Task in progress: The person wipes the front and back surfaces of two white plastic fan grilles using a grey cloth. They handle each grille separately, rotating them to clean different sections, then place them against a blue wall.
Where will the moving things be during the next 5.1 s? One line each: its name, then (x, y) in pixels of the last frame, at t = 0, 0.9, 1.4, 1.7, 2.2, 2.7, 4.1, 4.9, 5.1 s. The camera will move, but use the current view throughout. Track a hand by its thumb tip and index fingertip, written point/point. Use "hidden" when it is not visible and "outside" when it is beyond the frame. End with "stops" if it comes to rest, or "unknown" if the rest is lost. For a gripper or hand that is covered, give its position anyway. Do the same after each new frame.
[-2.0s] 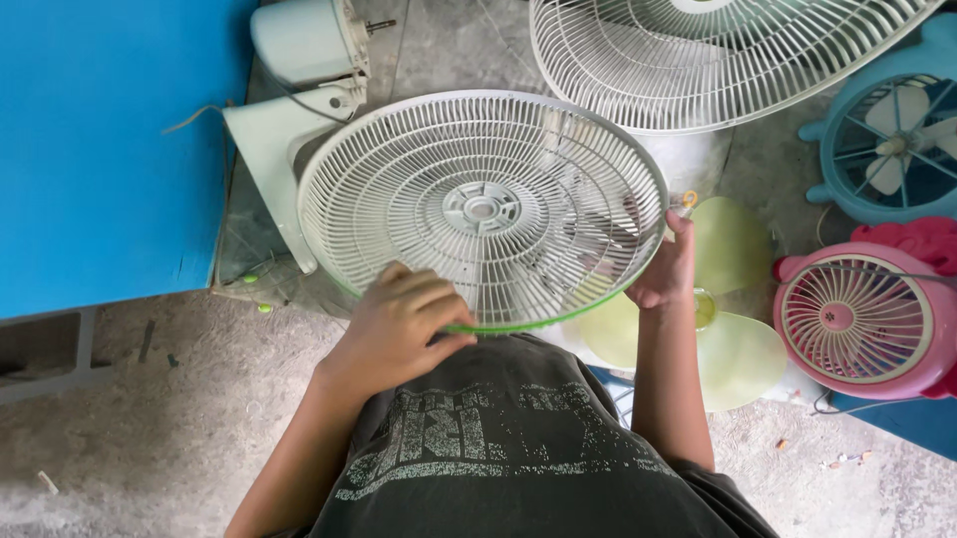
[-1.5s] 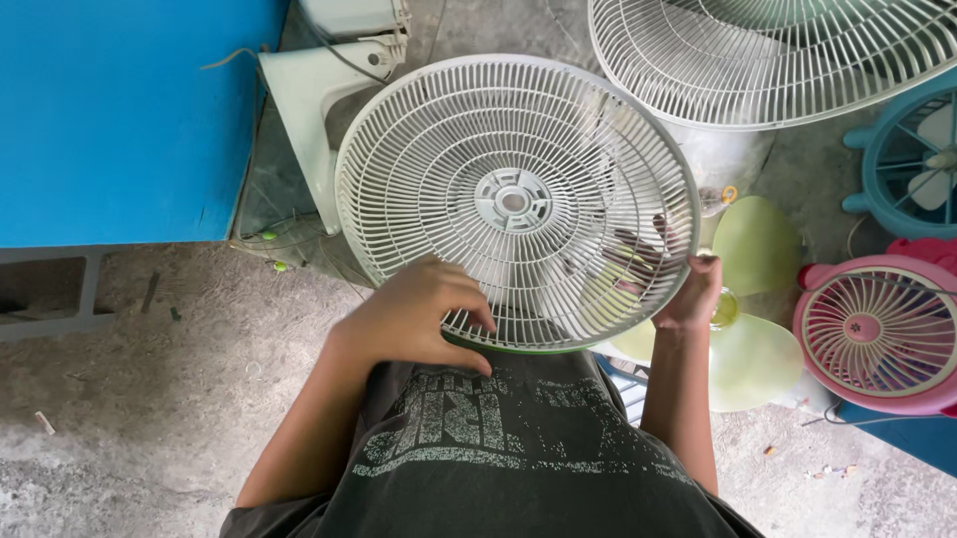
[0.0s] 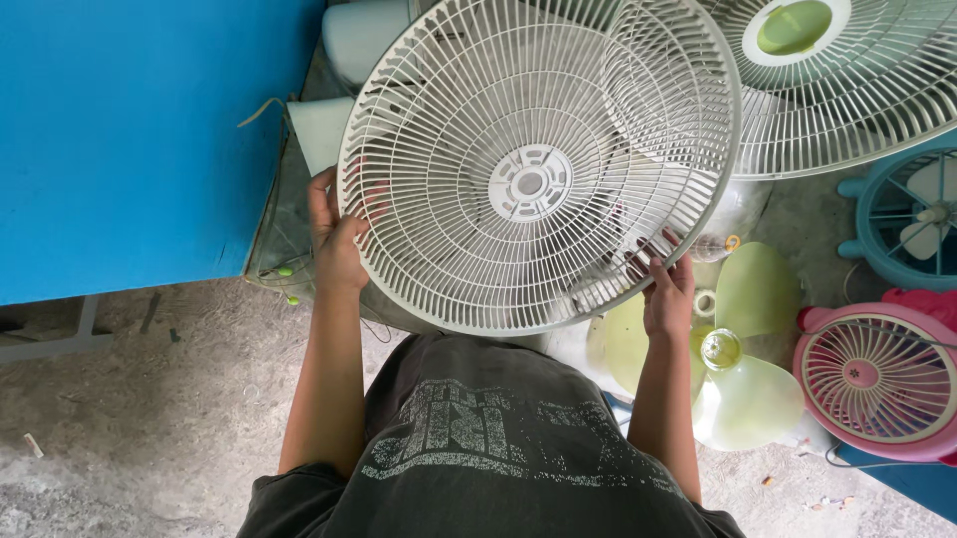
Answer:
white rear fan grille with green rim stripe: (534, 167) (390, 56) outside outside outside outside outside stops
left hand: (363, 219)/(342, 159) (263, 155)/(177, 41) (192, 12)/outside (67, 27)/outside outside outside outside (694, 20)/outside outside
right hand: (653, 260)/(666, 232) (520, 153)/(552, 99) (478, 112)/(481, 84) (481, 100)/(497, 65) outside outside outside (837, 58)/outside (916, 98)/outside

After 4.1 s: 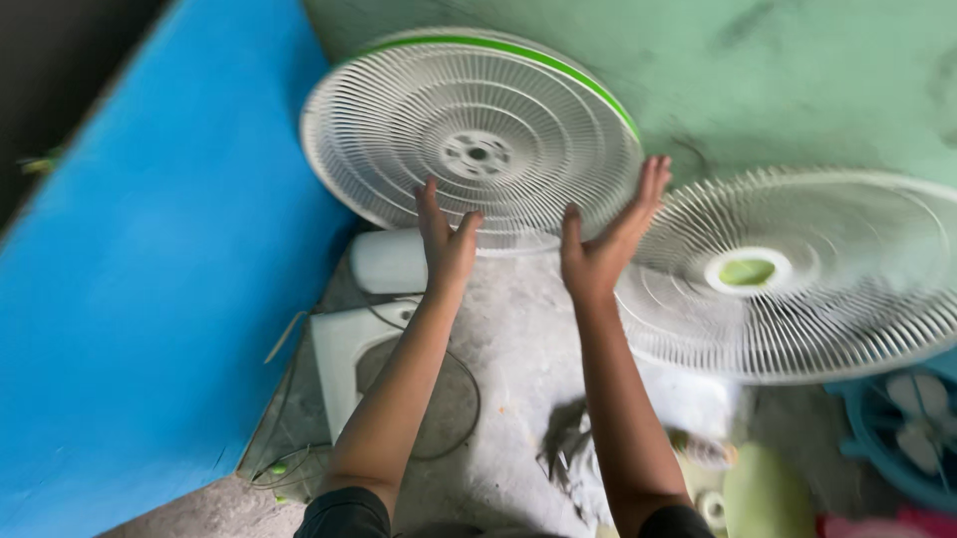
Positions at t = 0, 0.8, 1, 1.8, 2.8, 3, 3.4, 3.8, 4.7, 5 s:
white front fan grille with lime hub cap: (763, 273) (763, 273) (763, 273) (689, 306) (482, 303) (501, 324) (529, 338) (539, 347) (550, 353) (549, 354)
grey cloth: (571, 460) (571, 460) (571, 460) (571, 460) (576, 426) (648, 475) (579, 434) (542, 410) stops
left hand: (481, 206)/(431, 168) (631, 266)/(635, 230) (615, 255)/(618, 210) (544, 294)/(521, 289) (350, 337)/(334, 356) (372, 351)/(357, 340) (419, 372)/(406, 347) (426, 381)/(417, 362) (460, 425)/(450, 358) (460, 434)/(459, 364)
right hand: (574, 204)/(654, 159) (738, 290)/(828, 274) (806, 316)/(924, 310) (907, 345)/(914, 351) (607, 438)/(606, 420) (677, 444)/(672, 423) (613, 410)/(599, 393) (556, 416)/(556, 399) (490, 383)/(492, 365) (475, 387)/(483, 373)

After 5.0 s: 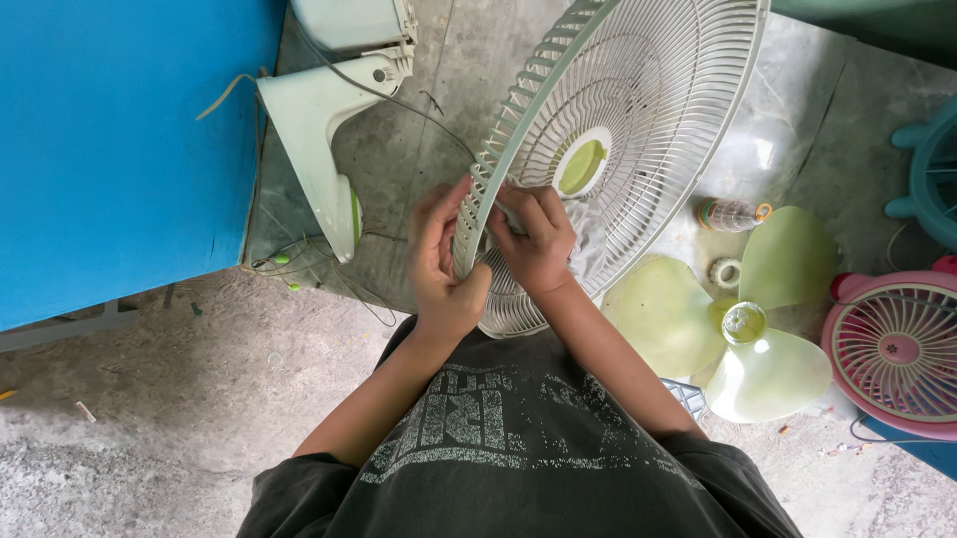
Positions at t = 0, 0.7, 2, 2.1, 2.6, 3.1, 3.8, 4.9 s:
grey cloth: (568, 239) (525, 231) (556, 221) (558, 219) (536, 223) (549, 223) (563, 221) (543, 205)
left hand: (474, 266)/(465, 182) (474, 268)/(458, 188) (480, 280)/(472, 200) (480, 280)/(473, 202) (475, 276)/(461, 198) (475, 282)/(466, 204) (495, 256)/(482, 217) (476, 264)/(457, 222)
right hand: (493, 207)/(500, 189) (511, 208)/(512, 190) (522, 202)/(528, 188) (525, 200)/(532, 188) (540, 188)/(550, 184) (549, 194)/(559, 172) (535, 194)/(541, 179) (534, 178)/(538, 162)

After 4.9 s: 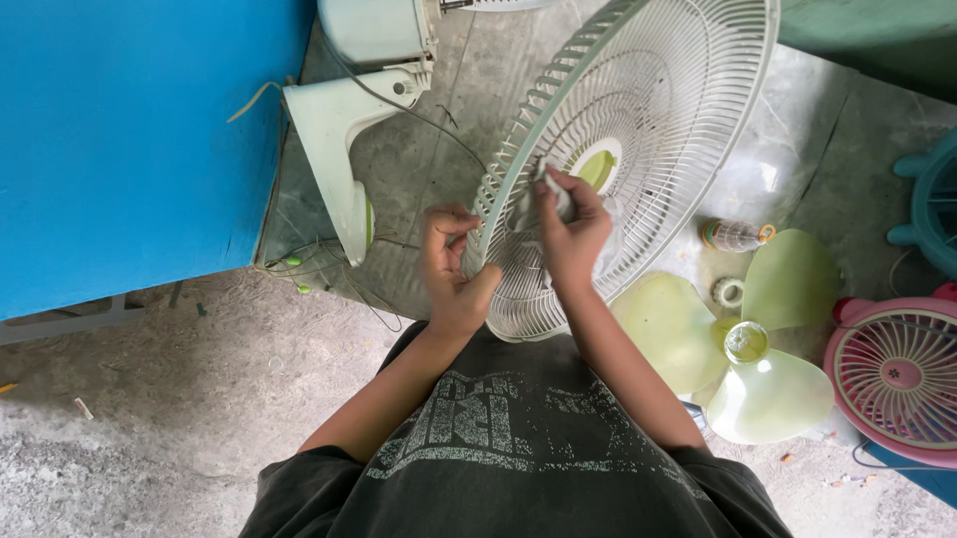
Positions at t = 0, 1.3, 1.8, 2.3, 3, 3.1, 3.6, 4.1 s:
white front fan grille with lime hub cap: (610, 164) (574, 175) (582, 181) (593, 186) (593, 186) (593, 186) (589, 188) (586, 188)
grey cloth: (556, 212) (603, 251) (590, 249) (584, 240) (583, 275) (614, 304) (616, 291) (615, 294)
left hand: (487, 268)/(471, 226) (463, 241)/(446, 222) (480, 268)/(445, 255) (578, 231)/(575, 227) (519, 261)/(516, 213) (519, 295)/(526, 239) (503, 324)/(524, 286) (502, 324)/(522, 289)
right hand: (544, 188)/(549, 173) (627, 238)/(638, 215) (616, 240)/(618, 212) (637, 215)/(643, 211) (620, 251)/(611, 251) (628, 289)/(620, 286) (578, 243)/(580, 224) (549, 257)/(547, 241)

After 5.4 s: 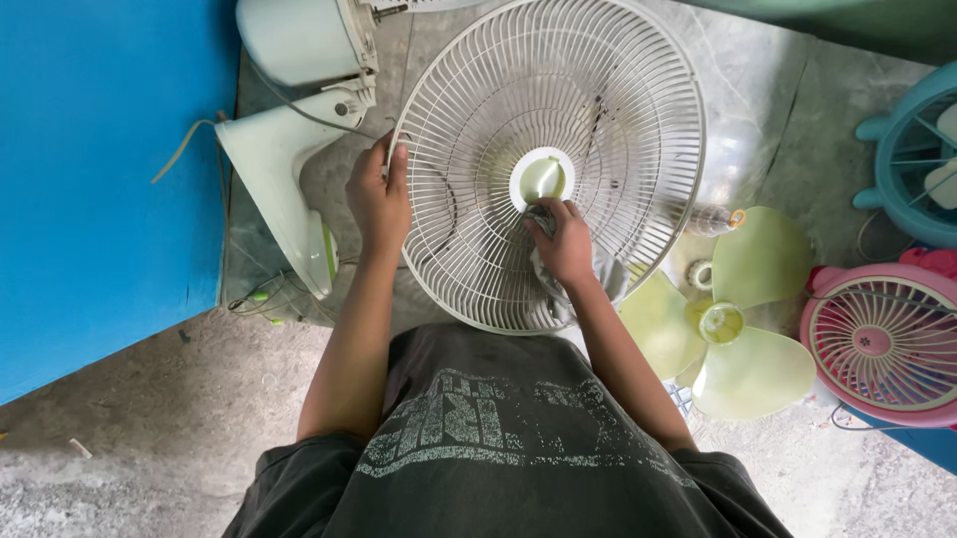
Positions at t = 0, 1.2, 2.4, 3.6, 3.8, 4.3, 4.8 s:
white front fan grille with lime hub cap: (546, 172) outside outside (614, 58) (586, 75) (585, 83) (587, 87)
grey cloth: (573, 269) (606, 99) (584, 103) (565, 200) (541, 205) (535, 198) (539, 193)
left hand: (404, 142)/(400, 129) outside (585, 49)/outside (477, 210)/(441, 147) (472, 228)/(431, 173) (470, 280)/(449, 202) (462, 273)/(446, 194)
right hand: (526, 219)/(536, 199) (644, 30)/(655, 5) (577, 44)/(590, 15) (486, 183)/(490, 163) (511, 184)/(509, 168) (524, 183)/(529, 164) (530, 171)/(536, 150)

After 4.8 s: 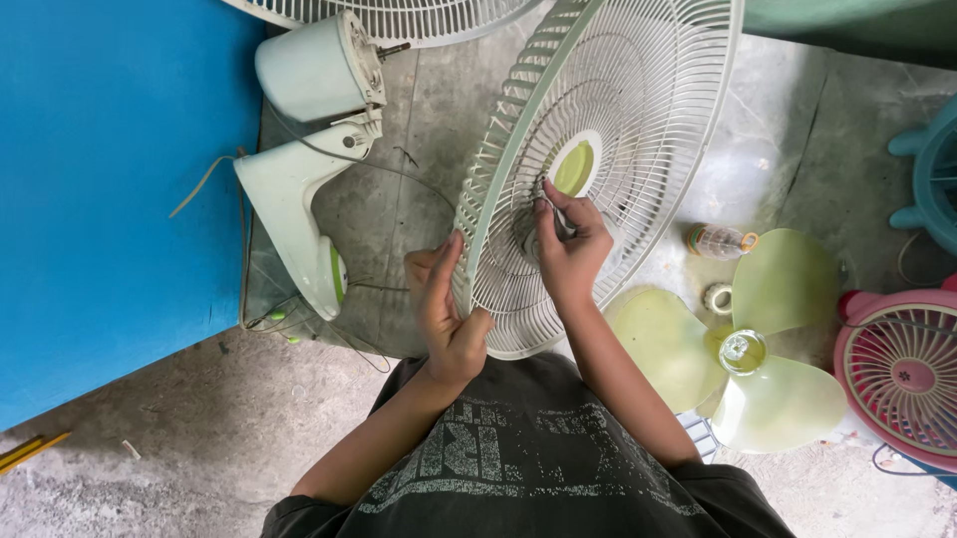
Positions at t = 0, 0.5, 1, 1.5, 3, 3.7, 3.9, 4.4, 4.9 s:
white front fan grille with lime hub cap: (583, 167) (581, 168) (584, 166) (580, 173) (564, 171) (564, 177) (572, 176) (567, 180) (564, 181)
grey cloth: (553, 227) (568, 233) (562, 236) (555, 234) (561, 261) (549, 270) (551, 268) (539, 275) (546, 271)
left hand: (474, 312)/(458, 237) (480, 307)/(464, 231) (476, 310)/(450, 232) (472, 320)/(448, 242) (472, 308)/(441, 228) stops
right hand: (545, 206)/(550, 185) (525, 218)/(528, 197) (541, 223)/(542, 204) (542, 220)/(541, 203) (496, 281)/(487, 265) (477, 284)/(468, 261) (487, 276)/(479, 256) (474, 288)/(467, 271) (505, 268)/(500, 245)

